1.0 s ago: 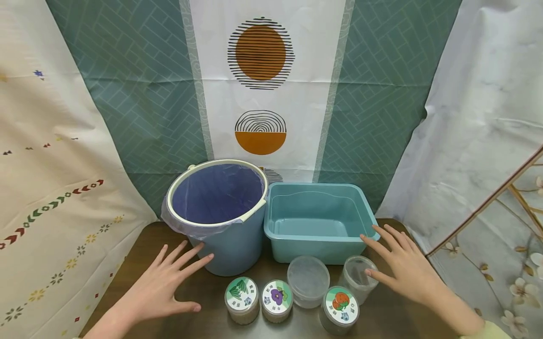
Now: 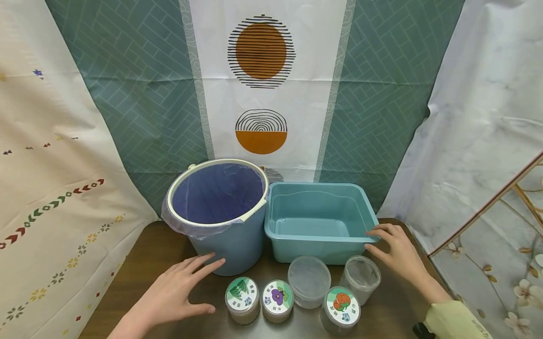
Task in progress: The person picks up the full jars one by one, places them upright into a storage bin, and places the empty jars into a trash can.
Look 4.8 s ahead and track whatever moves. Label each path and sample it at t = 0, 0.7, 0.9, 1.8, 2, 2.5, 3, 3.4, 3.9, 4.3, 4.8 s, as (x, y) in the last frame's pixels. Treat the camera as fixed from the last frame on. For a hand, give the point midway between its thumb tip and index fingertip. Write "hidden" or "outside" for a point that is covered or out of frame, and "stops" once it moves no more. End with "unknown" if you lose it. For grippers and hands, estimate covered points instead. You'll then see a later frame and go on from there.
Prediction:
jar with green vegetable lid: (243, 299) (243, 299) (243, 299) (243, 299) (243, 299) (245, 302) (247, 293) (260, 281) (292, 261) (314, 242) (330, 215)
left hand: (218, 285) (226, 284) (230, 284) (252, 294) (254, 299) (251, 302) (251, 292) (266, 282) (301, 261) (325, 238) (341, 213)

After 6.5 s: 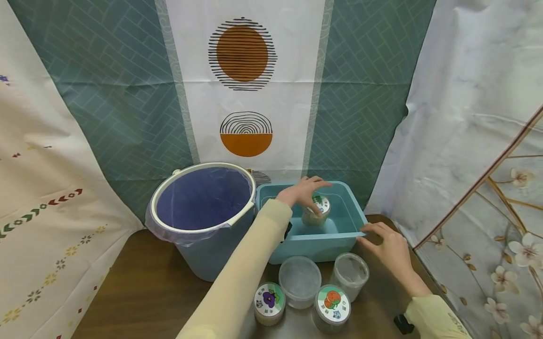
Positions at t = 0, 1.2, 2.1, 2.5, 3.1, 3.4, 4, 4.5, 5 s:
jar with green vegetable lid: (316, 210) (307, 223) stops
left hand: (325, 201) (323, 205) (295, 242) (278, 271) (274, 294) (274, 302) stops
right hand: (359, 236) (358, 236) (356, 231) (356, 228) (356, 227) (356, 226) stops

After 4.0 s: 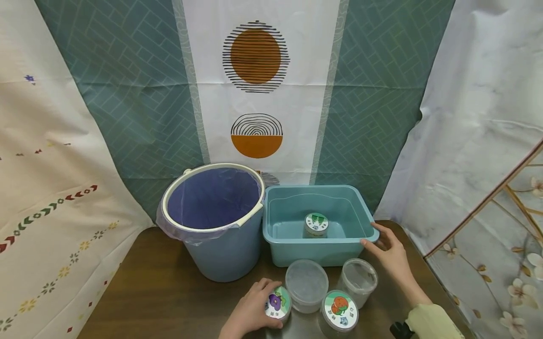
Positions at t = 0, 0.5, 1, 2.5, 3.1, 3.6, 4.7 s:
jar with purple eggplant lid: (276, 307) (276, 307) (276, 307) (265, 288) (271, 276) (282, 251) (296, 201)
left hand: (281, 306) (281, 306) (282, 306) (270, 292) (275, 277) (288, 251) (299, 200)

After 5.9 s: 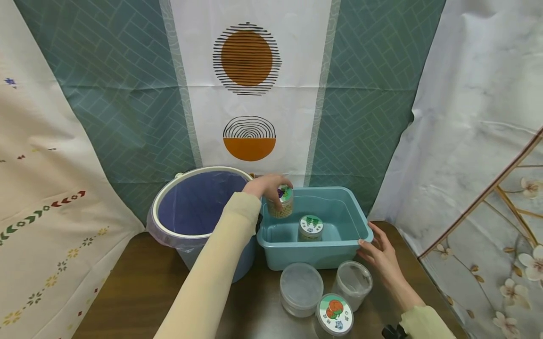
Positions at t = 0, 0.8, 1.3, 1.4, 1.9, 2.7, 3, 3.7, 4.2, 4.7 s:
jar with purple eggplant lid: (281, 201) (286, 228) stops
left hand: (285, 199) (287, 192) (289, 187) (290, 187) (288, 188) (237, 208) (216, 215) (195, 243) stops

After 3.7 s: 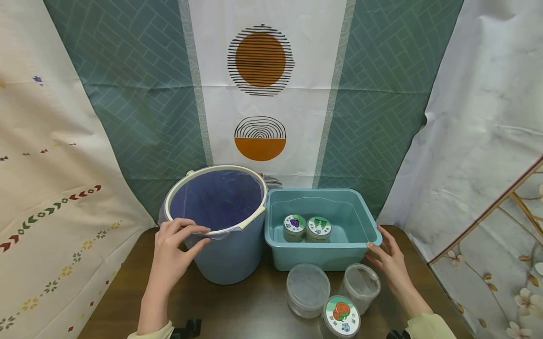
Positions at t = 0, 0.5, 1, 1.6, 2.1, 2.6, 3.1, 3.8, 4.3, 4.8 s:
tall empty clear jar: (360, 288) (360, 288) (360, 288) (360, 288) (360, 288) (360, 288) (360, 288) (366, 293) (367, 280) (341, 258)
right hand: (372, 233) (371, 233) (372, 234) (373, 238) (355, 265) (344, 284) (347, 289) (359, 289) (358, 276) (326, 253)

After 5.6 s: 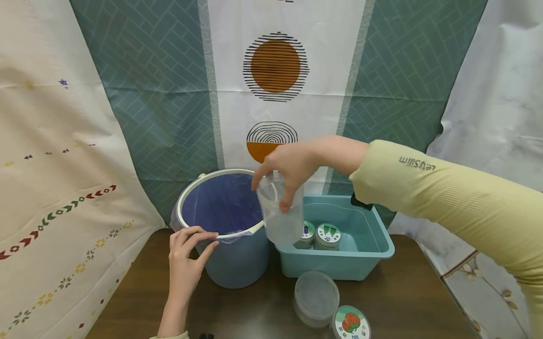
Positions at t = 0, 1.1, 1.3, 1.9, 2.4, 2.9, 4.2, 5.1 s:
tall empty clear jar: (282, 211) (216, 166) (218, 170) (210, 185) (211, 188) (215, 201) hidden hidden
right hand: (263, 201) (202, 156) (201, 159) (195, 168) (197, 173) (197, 171) (229, 162) (299, 217)

